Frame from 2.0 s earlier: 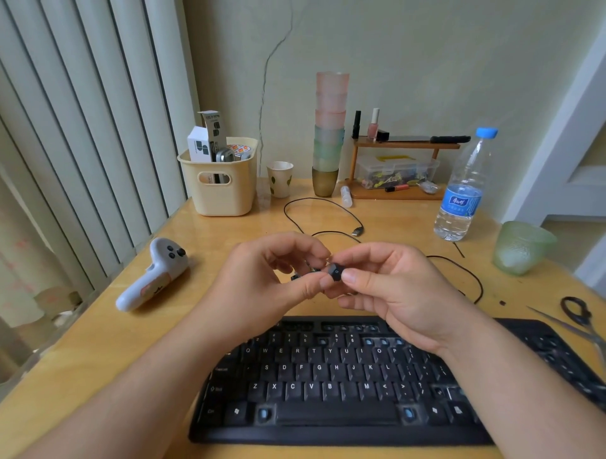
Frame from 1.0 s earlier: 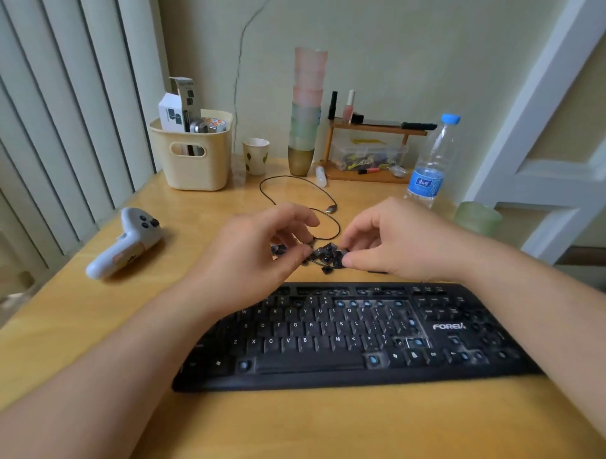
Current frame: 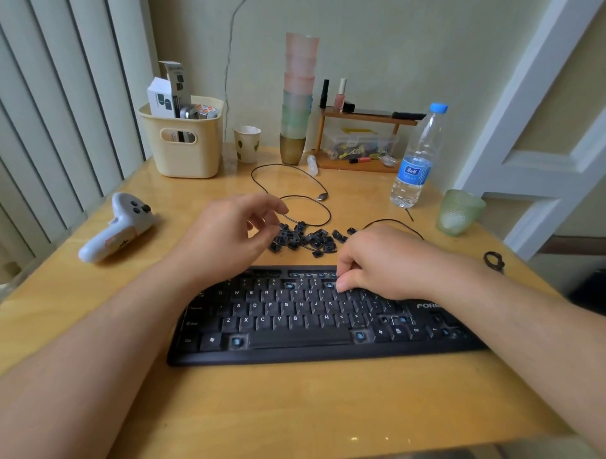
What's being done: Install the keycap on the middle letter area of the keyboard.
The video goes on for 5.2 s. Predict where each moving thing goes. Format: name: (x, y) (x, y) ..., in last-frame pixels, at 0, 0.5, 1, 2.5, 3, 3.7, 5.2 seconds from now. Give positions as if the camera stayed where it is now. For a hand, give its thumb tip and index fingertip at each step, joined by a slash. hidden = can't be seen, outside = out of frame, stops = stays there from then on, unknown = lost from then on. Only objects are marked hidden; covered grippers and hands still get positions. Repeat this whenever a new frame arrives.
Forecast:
black keycap: hidden hidden hidden hidden hidden (308, 224) (385, 271)
left hand: (276, 226)/(289, 212) (275, 227)/(289, 214) (275, 227)/(288, 215) (270, 229)/(282, 217) (269, 230)/(281, 219) (303, 222)/(305, 228) (289, 238)/(290, 231)
right hand: (332, 287)/(343, 283) (342, 278)/(344, 280) (343, 272)/(345, 267) (339, 283)/(349, 275) (323, 253)/(320, 247) (303, 230)/(307, 221) (384, 274)/(385, 270)

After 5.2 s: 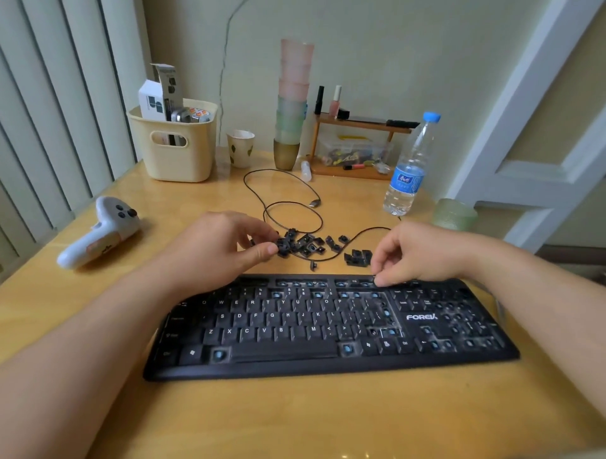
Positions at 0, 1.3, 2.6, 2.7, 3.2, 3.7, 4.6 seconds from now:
black keycap: hidden hidden (307, 241) (306, 236) (306, 230) (304, 230) (294, 237)
left hand: (277, 247)/(279, 239) (275, 248)/(276, 241) (285, 249)/(290, 239) (298, 245)/(303, 233) (302, 237)/(300, 228) (296, 228)/(302, 220) (287, 232)/(283, 245)
right hand: (374, 284)/(375, 280) (373, 283)/(372, 282) (311, 244)/(312, 239) (308, 244)/(312, 234) (309, 240)/(312, 227) (297, 241)/(299, 211) (295, 241)/(289, 238)

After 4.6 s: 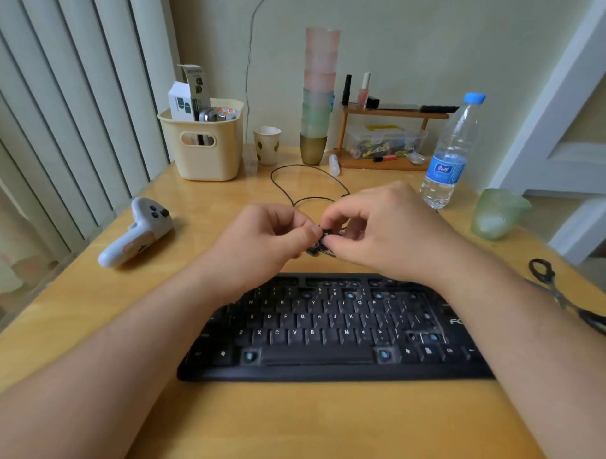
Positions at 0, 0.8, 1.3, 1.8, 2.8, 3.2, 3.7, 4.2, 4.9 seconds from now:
black keycap: (324, 235) (352, 283) (356, 287) (354, 284) (354, 279) (353, 282) (355, 287) hidden hidden
left hand: (316, 230)/(312, 243) (265, 230)/(269, 225) (267, 231)/(270, 227) (269, 236)/(272, 230) stops
right hand: (325, 239)/(319, 236) (353, 284)/(357, 282) (355, 281)/(360, 279) (357, 282)/(358, 280) (355, 280)/(359, 280) (351, 281)/(358, 281) (352, 285)/(361, 284) (356, 276)/(363, 276) (327, 245)/(331, 243)

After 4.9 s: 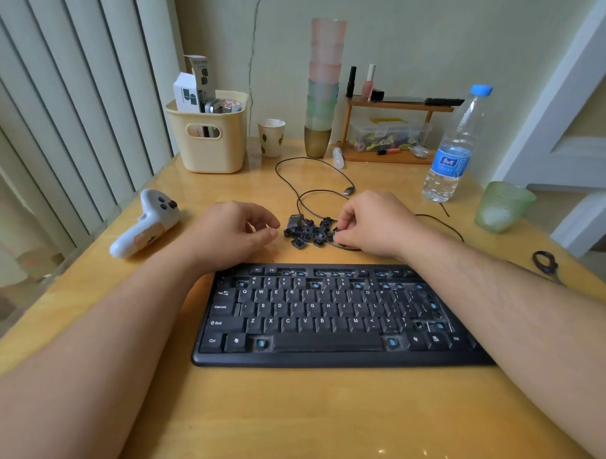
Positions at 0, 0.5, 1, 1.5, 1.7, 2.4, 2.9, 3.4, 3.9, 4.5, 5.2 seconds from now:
black keycap: hidden (343, 239) (334, 222) (340, 200) (337, 204) (337, 208) (338, 204) (340, 205) (339, 214) (373, 245) (384, 269)
left hand: (277, 227)/(280, 225) (281, 229)/(284, 227) (318, 222)/(320, 207) (346, 218)/(333, 193) (345, 218)/(334, 193) (335, 223)/(333, 192) (330, 216)/(325, 190) (343, 221)/(329, 187) (351, 224)/(341, 177) (366, 265)/(363, 181) (377, 270)/(377, 199)
right hand: (334, 237)/(338, 234) (353, 237)/(339, 237) (336, 225)/(336, 216) (335, 208)/(330, 199) (332, 217)/(332, 204) (347, 210)/(326, 202) (345, 210)/(335, 192) (350, 202)/(328, 195) (345, 202)/(322, 211) (377, 260)/(363, 243) (377, 295)/(394, 267)

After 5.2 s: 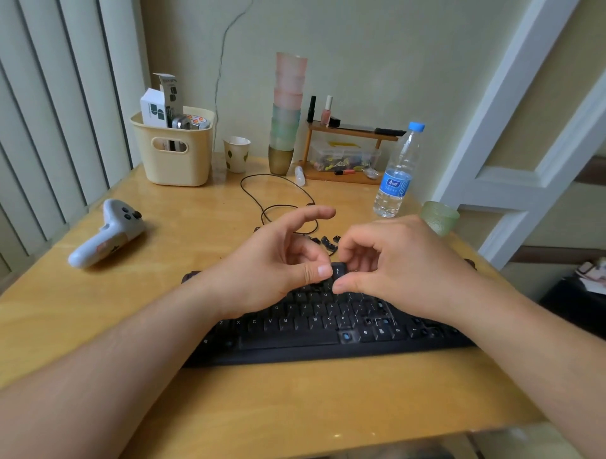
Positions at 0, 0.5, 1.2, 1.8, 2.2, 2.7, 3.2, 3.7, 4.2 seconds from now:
black keycap: (338, 271) (393, 256) (444, 330) (441, 328) (447, 327) (426, 324) (443, 333) (437, 327) (437, 325)
left hand: (332, 272)/(333, 213) (311, 259)/(320, 207) (270, 236)/(271, 197) (272, 242)/(273, 202) (272, 244)/(275, 204) (273, 243)/(279, 205) (275, 243)/(282, 206) (274, 243)/(279, 205) (274, 245)/(278, 203)
right hand: (332, 293)/(346, 268) (387, 271)/(377, 254) (442, 348)/(440, 331) (439, 352)/(442, 325) (442, 358)/(441, 324) (427, 325)/(421, 322) (437, 347)/(441, 336) (437, 323)/(433, 328) (433, 319)/(431, 315)

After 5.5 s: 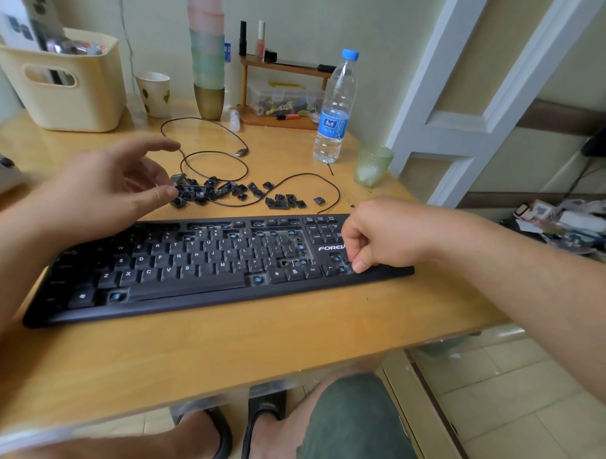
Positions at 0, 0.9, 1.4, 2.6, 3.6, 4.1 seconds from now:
black keycap: (358, 270) (361, 270) (359, 268) (342, 266) hidden hidden
left hand: (177, 191)/(180, 145) (178, 187)/(182, 139) (203, 204)/(212, 172) (324, 265)/(342, 260) (307, 246)/(323, 238) (189, 195)/(203, 191)
right hand: (355, 268)/(357, 262) (360, 278)/(352, 268) (361, 273)/(359, 272) (355, 270)/(345, 267) (324, 235)/(330, 232) (238, 192)/(238, 190)

